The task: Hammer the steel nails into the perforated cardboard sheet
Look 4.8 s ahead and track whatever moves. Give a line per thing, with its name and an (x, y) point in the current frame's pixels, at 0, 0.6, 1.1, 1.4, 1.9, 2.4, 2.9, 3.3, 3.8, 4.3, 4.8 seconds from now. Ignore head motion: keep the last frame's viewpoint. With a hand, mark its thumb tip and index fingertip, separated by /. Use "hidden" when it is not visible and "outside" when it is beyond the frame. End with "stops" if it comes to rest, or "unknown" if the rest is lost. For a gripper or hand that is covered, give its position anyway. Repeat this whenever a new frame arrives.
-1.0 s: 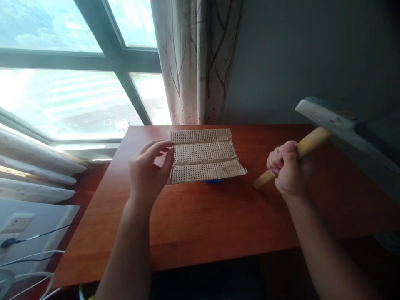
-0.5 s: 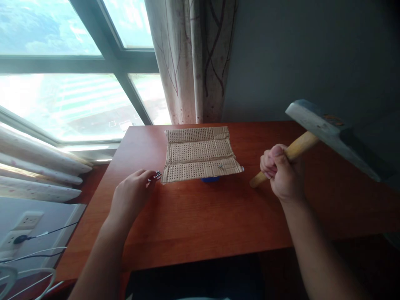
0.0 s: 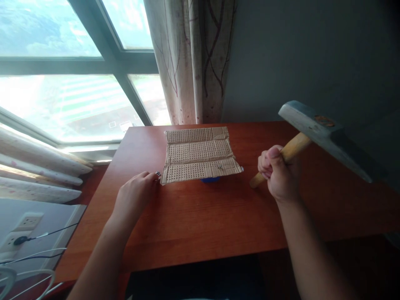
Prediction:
hammer with wooden handle: (298, 145) (307, 145) (309, 146) (310, 145) (308, 146) (308, 146) (308, 147) (277, 146) (249, 156) (248, 154) (242, 160)
steel nail: (154, 177) (168, 163) (214, 160) (215, 161) (216, 162) (216, 162) (218, 164) stops
left hand: (154, 182)/(156, 185) (170, 166)/(165, 160) (212, 163)/(213, 163) (212, 164)/(214, 164) (212, 165)/(215, 164) (212, 164)/(215, 164) (214, 166)/(217, 166) stops
right hand: (271, 149)/(275, 168) (278, 147)/(281, 169) (279, 148)/(280, 169) (280, 148)/(281, 169) (277, 149)/(280, 169) (278, 149)/(280, 170) (277, 150)/(279, 170) (263, 155)/(267, 166) (249, 167)/(268, 180) (246, 166)/(267, 180) (242, 171)/(257, 184)

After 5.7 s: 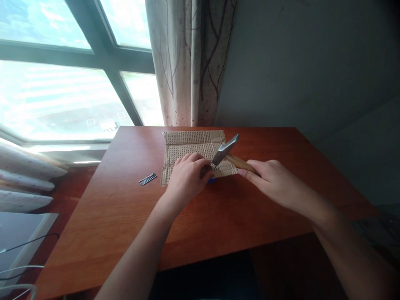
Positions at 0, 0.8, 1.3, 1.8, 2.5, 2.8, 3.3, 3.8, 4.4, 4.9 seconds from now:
hammer with wooden handle: (238, 163) (236, 166) (245, 156) (298, 146) (298, 150) (298, 149) (300, 150) stops
steel nail: hidden hidden hidden hidden hidden (149, 178) (143, 168) (209, 162) (211, 164) (212, 166)
left hand: (211, 173)/(211, 166) (211, 173)/(211, 166) (211, 172)/(211, 167) (151, 157)/(154, 155) (150, 180)/(150, 183) (149, 180)/(148, 186) (146, 171)/(143, 169) (210, 166)/(209, 164) (209, 167)/(210, 166) (210, 167)/(211, 168)
right hand: (237, 170)/(250, 182) (235, 173)/(250, 185) (244, 166)/(256, 176) (281, 145)/(277, 163) (276, 149)/(275, 168) (275, 150)/(275, 168) (277, 151)/(276, 169) stops

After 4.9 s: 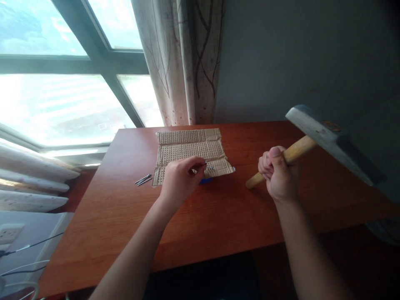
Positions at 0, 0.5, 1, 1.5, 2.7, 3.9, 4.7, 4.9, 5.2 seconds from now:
hammer with wooden handle: (299, 148) (279, 144) (237, 154) (234, 155) (229, 163) (304, 146) (300, 147) stops
steel nail: hidden hidden hidden hidden hidden hidden (145, 179) (132, 170) (181, 165)
left hand: (204, 167)/(205, 167) (204, 167)/(206, 168) (204, 167)/(207, 167) (204, 169)/(207, 168) (204, 174)/(204, 168) (144, 180)/(145, 180) (144, 180)/(146, 181) (136, 172)/(135, 169) (182, 168)/(180, 165)
right hand: (273, 148)/(275, 168) (259, 151)/(263, 164) (236, 164)/(253, 175) (232, 165)/(248, 176) (229, 170)/(242, 179) (280, 144)/(278, 165) (275, 146)/(274, 166) stops

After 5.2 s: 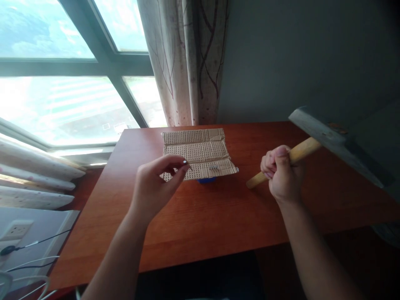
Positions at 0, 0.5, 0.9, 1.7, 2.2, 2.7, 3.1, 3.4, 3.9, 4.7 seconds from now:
hammer with wooden handle: (304, 149) (305, 151) (305, 151) (300, 151) (249, 151) (232, 157) (230, 160) (230, 161) (229, 163) (230, 156)
steel nail: (186, 164) (206, 162) (206, 163) (207, 165) stops
left hand: (186, 168)/(184, 165) (204, 165)/(206, 165) (204, 166)/(206, 165) (205, 167)/(206, 166) (205, 167)/(207, 167) (204, 167)/(207, 167) (205, 168)/(207, 169) (203, 171)/(205, 166) stops
right hand: (279, 148)/(277, 167) (279, 149)/(278, 168) (278, 149)/(278, 168) (274, 150)/(274, 170) (245, 159)/(256, 170) (232, 164)/(249, 176) (230, 167)/(246, 179) (230, 167)/(246, 179) (229, 168)/(245, 179) (228, 162)/(247, 174)

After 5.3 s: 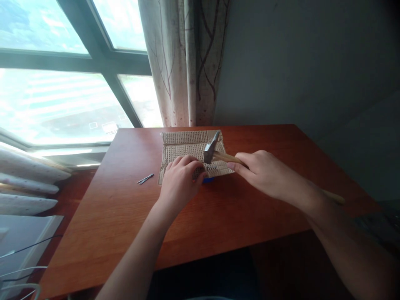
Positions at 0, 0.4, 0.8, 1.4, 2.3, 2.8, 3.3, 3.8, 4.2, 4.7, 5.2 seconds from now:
hammer with wooden handle: (228, 158) (226, 162) (237, 151) (285, 146) (288, 148) (289, 148) (291, 149) (292, 150) (290, 150) (261, 150) (238, 151)
steel nail: hidden hidden hidden hidden (146, 177) (145, 167) (203, 164) (204, 164) stops
left hand: (203, 173)/(203, 168) (203, 172)/(203, 169) (204, 172)/(203, 168) (146, 178)/(145, 176) (145, 178)/(146, 182) (147, 169)/(145, 168) (201, 167)/(202, 166) (202, 167)/(202, 167) (202, 167)/(203, 167) (202, 168)/(204, 167) (203, 168)/(206, 168)
right hand: (229, 164)/(240, 175) (228, 167)/(240, 176) (235, 157)/(250, 169) (267, 142)/(269, 162) (269, 145)/(268, 163) (270, 146)/(269, 164) (270, 147)/(270, 166) (270, 147)/(270, 166) (268, 147)/(268, 165) (248, 153)/(255, 165) (235, 160)/(252, 170)

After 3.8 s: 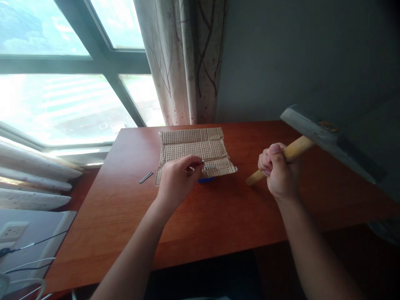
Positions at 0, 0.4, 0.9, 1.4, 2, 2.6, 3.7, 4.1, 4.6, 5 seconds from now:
hammer with wooden handle: (298, 148) (296, 148) (263, 149) (237, 150) (232, 156) (228, 160) (226, 164) (225, 164) (227, 165) (229, 164)
right hand: (272, 145)/(274, 165) (270, 145)/(271, 165) (248, 151)/(257, 164) (233, 159)/(253, 170) (230, 165)/(247, 175) (229, 168)/(244, 178) (226, 170)/(238, 179) (226, 170)/(235, 178) (227, 170)/(239, 178) (228, 170)/(239, 179)

